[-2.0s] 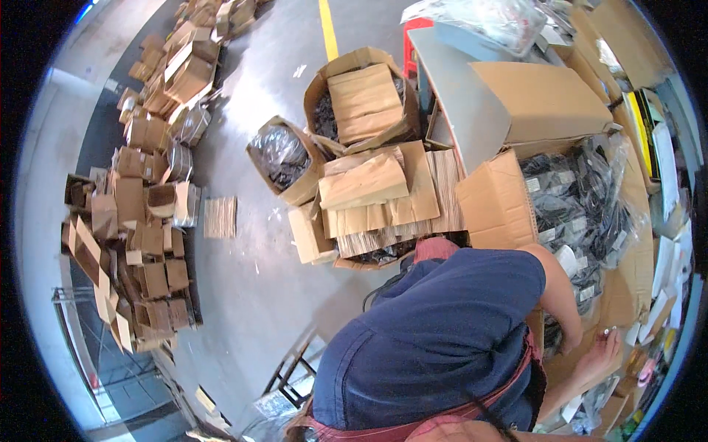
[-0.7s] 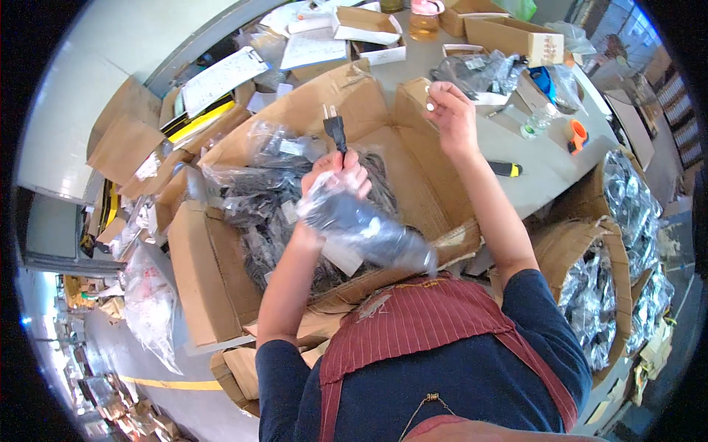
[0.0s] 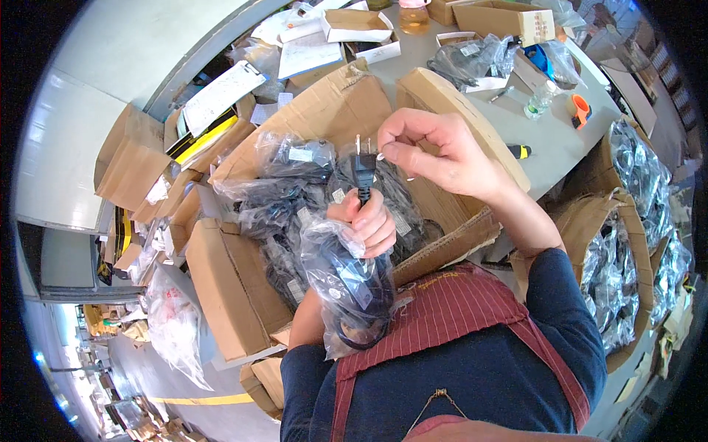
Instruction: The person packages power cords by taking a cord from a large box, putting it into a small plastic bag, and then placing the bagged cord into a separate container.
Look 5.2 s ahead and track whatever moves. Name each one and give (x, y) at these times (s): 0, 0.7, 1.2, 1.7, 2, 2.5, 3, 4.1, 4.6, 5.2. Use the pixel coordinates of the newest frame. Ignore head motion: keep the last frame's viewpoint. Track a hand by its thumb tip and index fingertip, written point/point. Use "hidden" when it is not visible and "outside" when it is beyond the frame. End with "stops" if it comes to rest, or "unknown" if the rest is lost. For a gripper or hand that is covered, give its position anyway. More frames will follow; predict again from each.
bagged black power cord: (348, 280) (351, 276) (343, 278) (373, 267) (417, 240) (603, 226) (617, 257) (617, 257) (617, 257) hidden
bagged black power cord: (396, 204) (396, 204) (396, 204) (381, 190) (377, 186) (372, 182) (367, 187) (389, 170) (371, 157) (380, 158)
left hand: (348, 198)/(347, 227) (363, 199)/(367, 223) (332, 197)/(339, 225) (365, 169)/(393, 179) (435, 157)/(447, 158) (383, 197)/(386, 174) (370, 185)/(349, 152) (391, 171)/(369, 160) (338, 154)/(351, 149) (359, 161)/(382, 160)
right hand: (391, 150)/(388, 148) (387, 163)/(396, 159) (413, 167)/(422, 166) (399, 268)/(427, 267) (455, 250)/(475, 254) (613, 251)/(606, 261) (570, 229)/(561, 228) (488, 160)/(471, 153) (484, 164)/(474, 144) (412, 182)/(391, 153)

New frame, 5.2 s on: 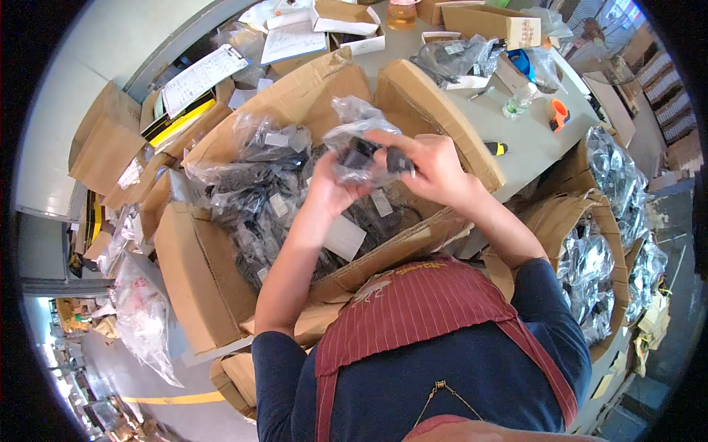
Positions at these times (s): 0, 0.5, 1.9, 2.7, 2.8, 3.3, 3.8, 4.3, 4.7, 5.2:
bagged black power cord: (360, 141) (389, 197) (337, 215) (337, 223) (334, 223) (340, 234) (339, 252) (342, 246) (350, 240) (372, 227)
left hand: (337, 147)/(360, 147) (392, 175)/(399, 148) (408, 248)/(430, 221) (412, 251)/(428, 223) (411, 251)/(428, 223) (410, 263)/(430, 237) (402, 256)/(422, 235) (403, 253)/(422, 233) (407, 257)/(420, 230) (419, 259)/(419, 230)
right hand: (391, 166)/(372, 135) (402, 138)/(387, 153) (489, 184)/(480, 163) (499, 190)/(491, 184) (499, 186)/(491, 181) (411, 183)/(410, 176) (377, 208)/(386, 199) (397, 193)/(403, 187) (418, 215)/(426, 206) (431, 209)/(438, 200)

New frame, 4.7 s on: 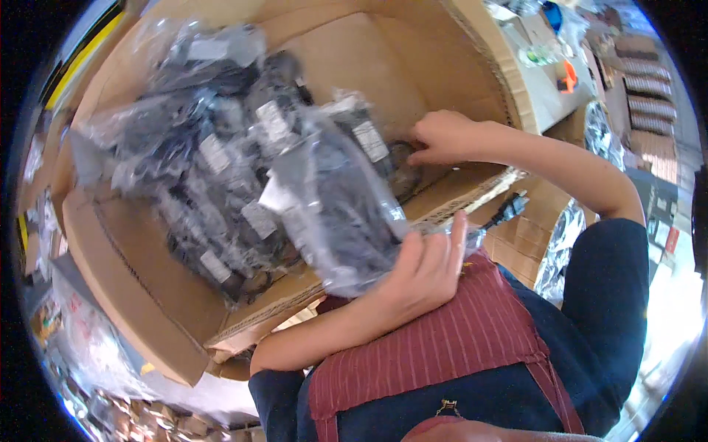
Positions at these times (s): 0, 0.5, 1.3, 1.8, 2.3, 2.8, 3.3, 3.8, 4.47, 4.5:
bagged black power cord: (341, 208) (367, 189) (349, 198) (347, 197) (331, 203) (332, 214) (328, 213) (328, 212) stops
left hand: (436, 248)/(459, 214) (451, 251)/(458, 214) (438, 248)/(452, 218) (439, 248)/(450, 219) (432, 243)/(451, 215) (439, 236)/(457, 207) (433, 234)/(453, 203) (433, 237)/(453, 206) (410, 244)/(452, 202) (409, 245)/(453, 203)
right hand: (417, 160)/(426, 148) (429, 150)/(436, 139) (433, 149)/(423, 146) (440, 149)/(434, 145) (511, 145)/(501, 143) (524, 182)/(520, 178) (518, 191)/(520, 186) (527, 198)/(532, 173) (519, 171)/(511, 175) (522, 172)/(512, 176)

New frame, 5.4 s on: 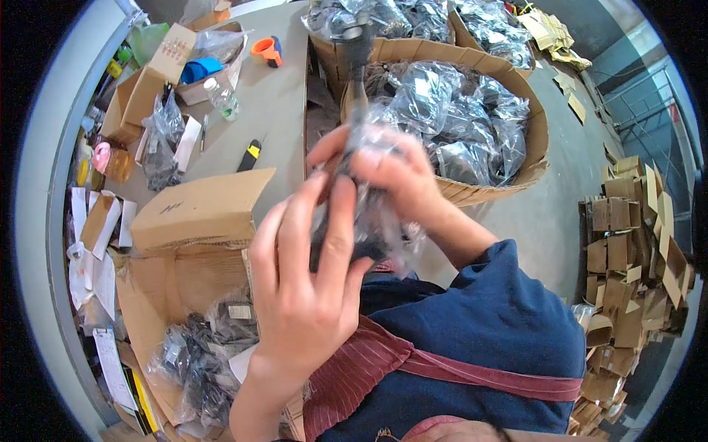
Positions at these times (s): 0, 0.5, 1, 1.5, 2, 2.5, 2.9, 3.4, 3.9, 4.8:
bagged black power cord: (363, 204) (480, 148) hidden hidden hidden hidden hidden hidden hidden hidden
bagged black power cord: (236, 315) (236, 315) (236, 315) (252, 299) (228, 292) (224, 301) stops
white sheet of round stickers: (243, 364) (243, 364) (260, 360) (241, 364) (182, 371) (178, 376) (177, 368) (180, 378) (173, 388) (170, 399)
left hand: (344, 256)/(331, 196) (205, 332)/(191, 316) (231, 348)/(219, 350) (229, 353)/(209, 337) (187, 367)/(175, 363) (187, 368)/(173, 365) (192, 366)/(179, 364) (193, 361)/(191, 349) (191, 361)/(187, 350) (186, 363)/(181, 358)
right hand: (355, 161)/(322, 153) (492, 110)/(498, 102) (216, 213)/(207, 204) (236, 305)/(218, 300) (181, 305)/(177, 310) (178, 331)/(175, 339) (187, 338)/(186, 337) (176, 332)/(176, 333) (186, 351)/(175, 350) (188, 348)/(181, 344)

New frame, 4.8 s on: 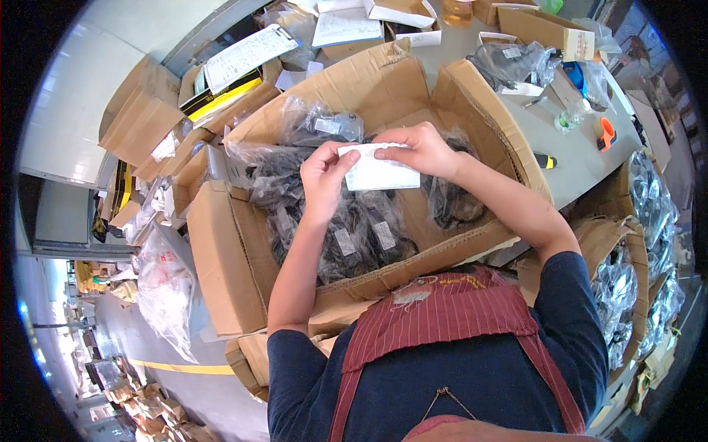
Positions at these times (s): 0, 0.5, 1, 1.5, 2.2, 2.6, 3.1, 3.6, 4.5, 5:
bagged black power cord: (454, 190) (454, 190) (454, 190) (454, 190) (454, 190) (454, 188) (447, 193) (400, 209) (370, 228) (371, 231)
white sheet of round stickers: (379, 167) (345, 126) (356, 146) (360, 154) (356, 184) (348, 191) stops
left hand: (357, 156)/(357, 147) (350, 165)/(358, 158) (340, 152)/(338, 144) (351, 153)/(349, 148) (347, 170)/(342, 163) (335, 161)/(297, 134) (345, 150)/(302, 127) (400, 170)/(411, 166) (388, 176)/(373, 189) (389, 177)/(376, 188)
right hand: (381, 157)/(377, 145) (397, 137)/(378, 110) (389, 142)/(387, 136) (391, 141)/(388, 133) (410, 119)/(407, 108) (418, 151)/(406, 122) (409, 142)/(403, 114) (398, 155)/(385, 91) (421, 125)/(413, 90) (416, 133)/(402, 109)

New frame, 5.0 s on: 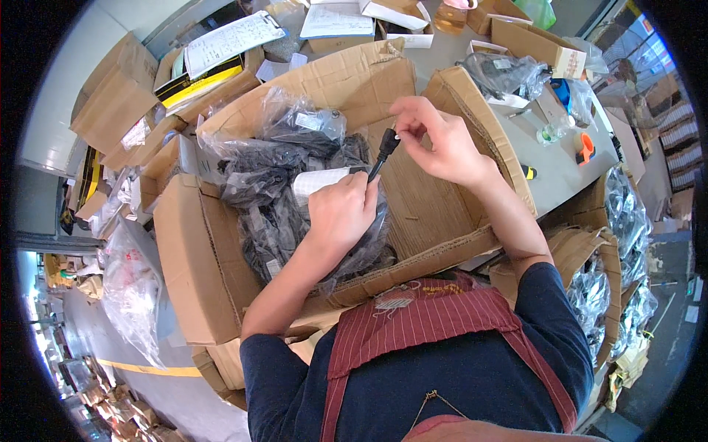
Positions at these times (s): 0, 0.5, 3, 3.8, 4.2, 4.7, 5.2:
bagged black power cord: (354, 238) (353, 237) (596, 331) hidden hidden hidden hidden
bagged black power cord: (354, 155) (354, 155) (354, 155) (354, 155) (352, 156) (392, 161) (449, 115)
white sheet of round stickers: (319, 183) (319, 183) (328, 179) (332, 181) (339, 182) (344, 179) (336, 164)
left hand: (375, 181)/(360, 191) (377, 182)/(361, 192) (316, 158)/(303, 137) (306, 153)/(285, 136) (322, 147)/(289, 122) (324, 148)/(296, 121) (346, 142)/(394, 171)
right hand: (409, 137)/(398, 110) (403, 137)/(392, 120) (642, 343)/(651, 352) (364, 127)/(354, 91) (364, 145)/(369, 108) (418, 123)/(419, 102) (498, 148)/(526, 107)

